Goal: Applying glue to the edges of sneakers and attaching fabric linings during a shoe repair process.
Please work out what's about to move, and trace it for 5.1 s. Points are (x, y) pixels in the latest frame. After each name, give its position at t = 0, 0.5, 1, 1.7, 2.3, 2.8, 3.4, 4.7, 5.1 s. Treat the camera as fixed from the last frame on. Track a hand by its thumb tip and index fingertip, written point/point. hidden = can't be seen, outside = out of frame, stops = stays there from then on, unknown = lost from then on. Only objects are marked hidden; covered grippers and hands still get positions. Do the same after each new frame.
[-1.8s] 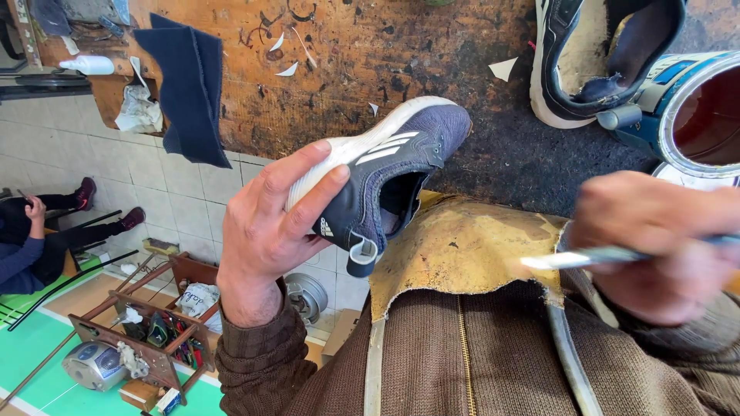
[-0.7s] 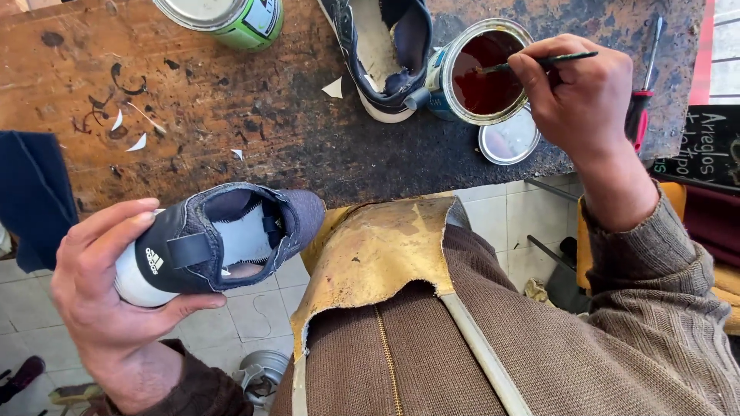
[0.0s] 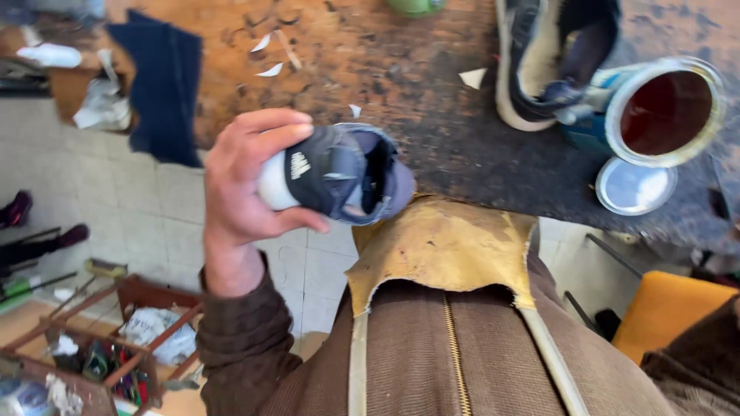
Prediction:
navy Adidas sneaker with white sole: (338, 173) (315, 171) (308, 169) (311, 169) (314, 171) (315, 171) stops
thin green-handled glue brush: (644, 189) (571, 244) (436, 190) (441, 160) (449, 153) (448, 156) (445, 181) (438, 212) (452, 197)
left hand: (334, 230)/(303, 133) (319, 222)/(288, 129) (308, 223)/(279, 129) (308, 227)/(282, 134) (312, 230)/(286, 136) (312, 231)/(287, 136) (313, 232)/(286, 136) stops

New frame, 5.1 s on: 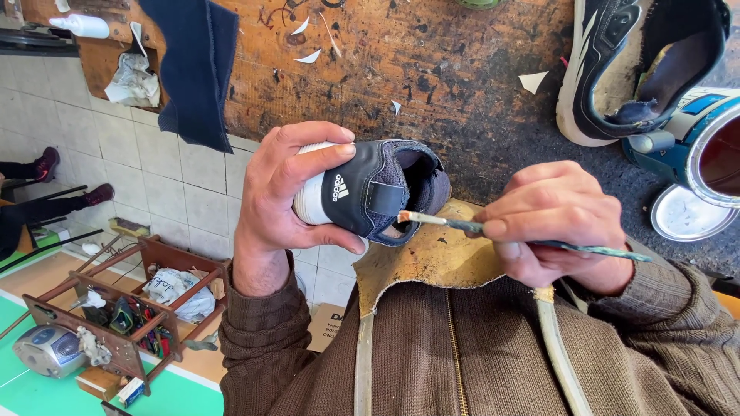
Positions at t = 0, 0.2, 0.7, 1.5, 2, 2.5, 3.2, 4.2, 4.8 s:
navy Adidas sneaker with white sole: (372, 191) (373, 192) (373, 192) (398, 172) (403, 174) (404, 172) (414, 175) (365, 119) (347, 93)
thin green-handled glue brush: (523, 237) (532, 197) (522, 243) outside outside outside hidden outside (665, 242)
left hand: (365, 254)/(344, 151) (364, 256)/(345, 153) (365, 256)/(344, 154) (387, 231)/(345, 122) (391, 221)/(344, 125) (392, 218)/(346, 121) (396, 206)/(353, 119) (337, 101)/(351, 44) (316, 74)/(345, 24)
right hand: (500, 237)/(491, 229) (513, 191)/(506, 187) (500, 245)/(490, 238) outside outside outside outside outside unknown

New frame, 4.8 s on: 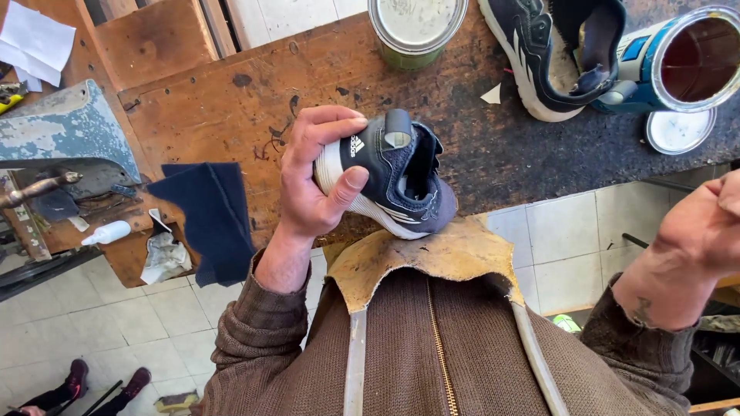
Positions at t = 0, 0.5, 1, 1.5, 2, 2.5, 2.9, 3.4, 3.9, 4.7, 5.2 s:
navy Adidas sneaker with white sole: (385, 173) (382, 169) (375, 166) (378, 161) (382, 160) (386, 162) (390, 160) (396, 158) (402, 158) (397, 159) (395, 159)
thin green-handled glue brush: (684, 155) (550, 248) (503, 218) (505, 208) (502, 215) (508, 208) (518, 209) (524, 184) (537, 169) (509, 217) (498, 231)
left hand: (360, 172)/(358, 128) (365, 171)/(367, 125) (363, 171)/(366, 125) (362, 169)/(366, 124) (366, 170)/(368, 126) (368, 174)/(370, 126) (370, 177)/(371, 124) (371, 177)/(372, 125) (374, 180)/(374, 127) (372, 170)/(373, 128) (373, 170)/(375, 127)

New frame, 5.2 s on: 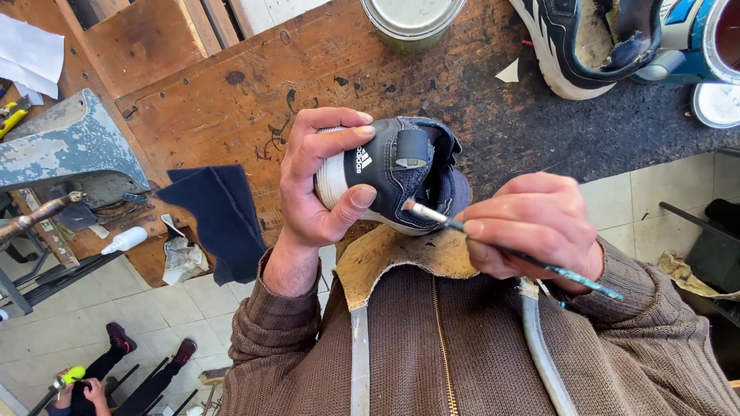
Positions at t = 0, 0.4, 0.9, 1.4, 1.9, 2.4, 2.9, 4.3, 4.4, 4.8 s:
navy Adidas sneaker with white sole: (391, 173) (384, 176) (321, 170) (332, 172) (326, 167) (320, 157) (300, 158) (302, 151) stops
thin green-handled glue brush: (512, 251) (679, 207) outside outside outside (683, 103) (521, 220) (406, 195) (411, 189) (415, 194)
left hand: (365, 191)/(366, 137) (368, 216)/(313, 113) (303, 179)/(236, 65) (299, 170)/(261, 76) (292, 169)/(254, 78) (304, 154)/(261, 64) (293, 157)/(259, 76) (297, 163)/(265, 79) stops
right hand: (471, 241)/(474, 223) (706, 218)/(697, 209) outside outside outside unknown

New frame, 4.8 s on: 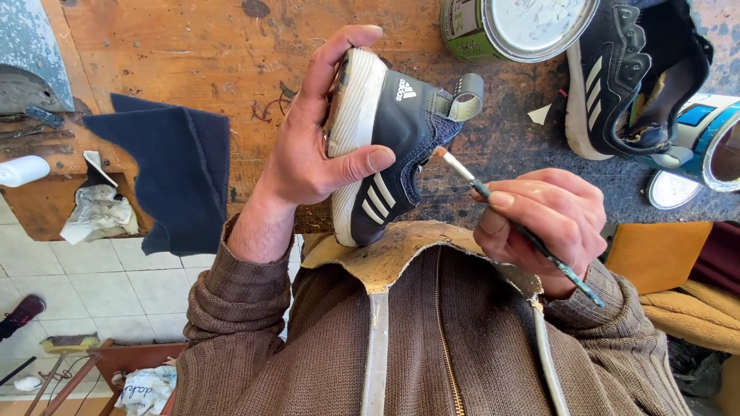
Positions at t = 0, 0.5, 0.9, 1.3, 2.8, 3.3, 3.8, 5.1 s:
navy Adidas sneaker with white sole: (391, 142) (393, 145) (394, 144) (396, 145) (394, 144) (394, 144) (366, 142) (361, 208)
thin green-handled glue brush: (519, 226) (523, 233) (538, 225) (510, 237) (531, 235) (529, 231) (654, 249) hidden
left hand: (387, 157)/(369, 38) (388, 158)/(370, 40) (389, 158)/(373, 39) (390, 159)/(374, 41) (390, 160)/(372, 40) (391, 161)/(373, 41) (361, 177)/(338, 78) (330, 166)/(359, 161)
right hand: (489, 208)/(501, 201) (492, 213)/(502, 204) (509, 207)/(518, 197) (478, 219)/(482, 208) (490, 215)/(490, 207) (493, 217)/(489, 207) (655, 257)/(634, 238) unknown

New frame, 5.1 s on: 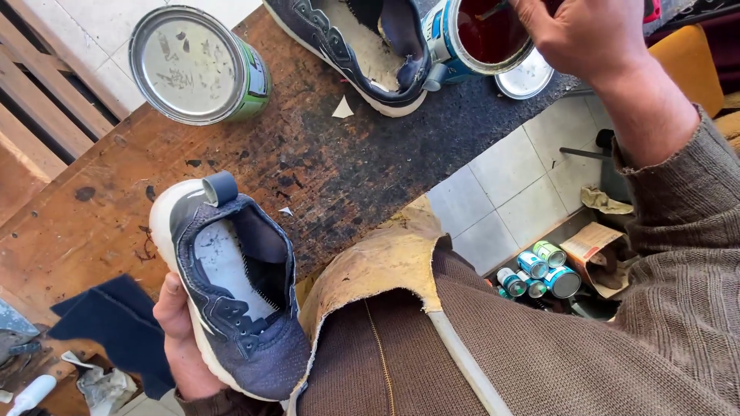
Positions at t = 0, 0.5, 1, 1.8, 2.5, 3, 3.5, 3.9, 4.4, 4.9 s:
navy Adidas sneaker with white sole: (234, 287) (256, 278) (238, 312) (230, 328) (230, 328) (229, 328) (229, 328) (230, 322) (232, 318) (235, 317)
thin green-handled glue brush: hidden hidden (464, 329) (337, 358) (329, 378) (320, 401) (319, 394) (343, 385) (325, 407) (315, 412)
left hand: (177, 277)/(204, 254) (242, 254)/(258, 213) (190, 328)/(235, 235) (188, 339)/(228, 252) (188, 337)/(226, 250) (192, 337)/(227, 247) (187, 334)/(226, 248) (186, 330)/(226, 243) (188, 325)/(227, 240) (189, 323)/(229, 239)

